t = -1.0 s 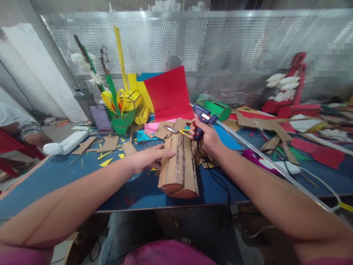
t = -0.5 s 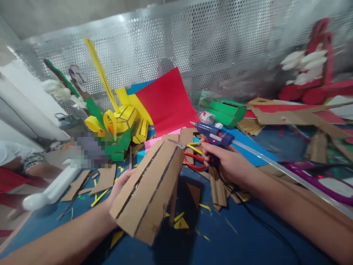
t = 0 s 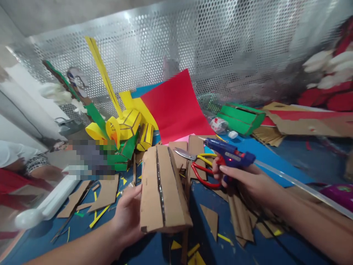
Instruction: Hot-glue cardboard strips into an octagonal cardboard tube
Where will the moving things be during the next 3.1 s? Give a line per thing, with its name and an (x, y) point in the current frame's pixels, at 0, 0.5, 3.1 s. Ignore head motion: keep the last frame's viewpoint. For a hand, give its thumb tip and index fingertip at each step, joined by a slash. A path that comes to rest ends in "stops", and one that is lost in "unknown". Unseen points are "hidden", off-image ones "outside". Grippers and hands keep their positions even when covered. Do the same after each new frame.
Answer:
octagonal cardboard tube: (163, 189) (160, 182) (149, 179)
blue hot glue gun: (228, 156) (221, 159) hidden
left hand: (143, 188)/(156, 185) (142, 186)/(160, 180) (142, 174)/(163, 171)

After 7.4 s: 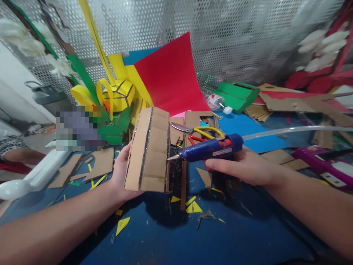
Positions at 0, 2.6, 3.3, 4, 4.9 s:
blue hot glue gun: (214, 149) (215, 140) (220, 157) (215, 167) (216, 168)
right hand: (202, 166)/(205, 164) (200, 152)/(201, 154) (205, 175)/(198, 163) (203, 186)/(204, 182) unknown

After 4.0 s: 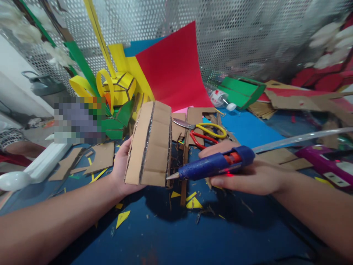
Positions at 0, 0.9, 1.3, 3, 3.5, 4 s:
blue hot glue gun: (218, 163) (219, 164) (219, 165) (221, 135) (228, 129) (230, 134)
left hand: (135, 136)/(160, 140) (137, 136)/(160, 140) (137, 136)/(160, 140) (137, 137)/(162, 141) (139, 143)/(163, 141) (144, 143)/(166, 142)

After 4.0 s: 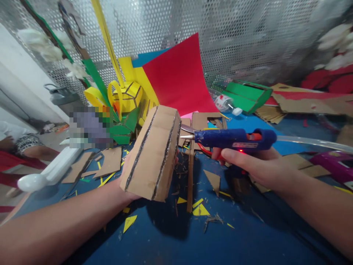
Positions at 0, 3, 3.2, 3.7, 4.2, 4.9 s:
octagonal cardboard tube: (153, 153) hidden hidden hidden (160, 151) (157, 150)
blue hot glue gun: (236, 140) (225, 166) (227, 161) (232, 174) (238, 161) (237, 156)
right hand: (211, 151)/(214, 156) (203, 193)/(211, 188) (204, 180)/(205, 175) (209, 201)/(222, 197) (207, 179)/(224, 184) (208, 175)/(211, 172)

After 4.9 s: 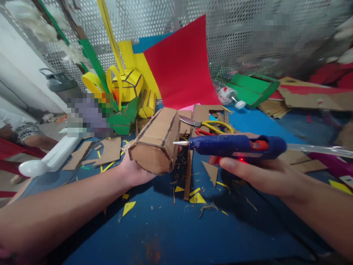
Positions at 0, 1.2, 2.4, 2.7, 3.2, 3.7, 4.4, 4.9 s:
blue hot glue gun: (238, 146) (237, 146) (223, 149) (223, 149) (224, 149) (222, 152) (222, 147) (223, 147)
right hand: (207, 164)/(210, 162) (208, 164)/(212, 158) (197, 167)/(197, 162) (197, 168)/(193, 156) (199, 170)/(190, 147) (197, 172)/(195, 166) (197, 168)/(197, 160) (200, 168)/(205, 164)

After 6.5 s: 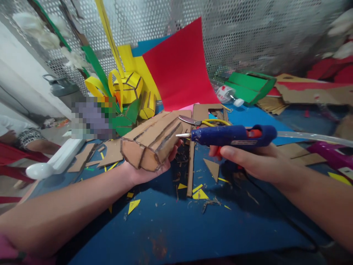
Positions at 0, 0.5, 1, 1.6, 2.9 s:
octagonal cardboard tube: (151, 141) (152, 143) (157, 143) (160, 143) (161, 143)
blue hot glue gun: (234, 135) (226, 138) (222, 148) (216, 163) (216, 159)
left hand: (158, 140)/(172, 131) (155, 143)/(168, 135) (158, 140)/(172, 133) (157, 131)/(173, 130) (161, 131)/(178, 131)
right hand: (208, 149)/(213, 153) (202, 149)/(205, 150) unknown

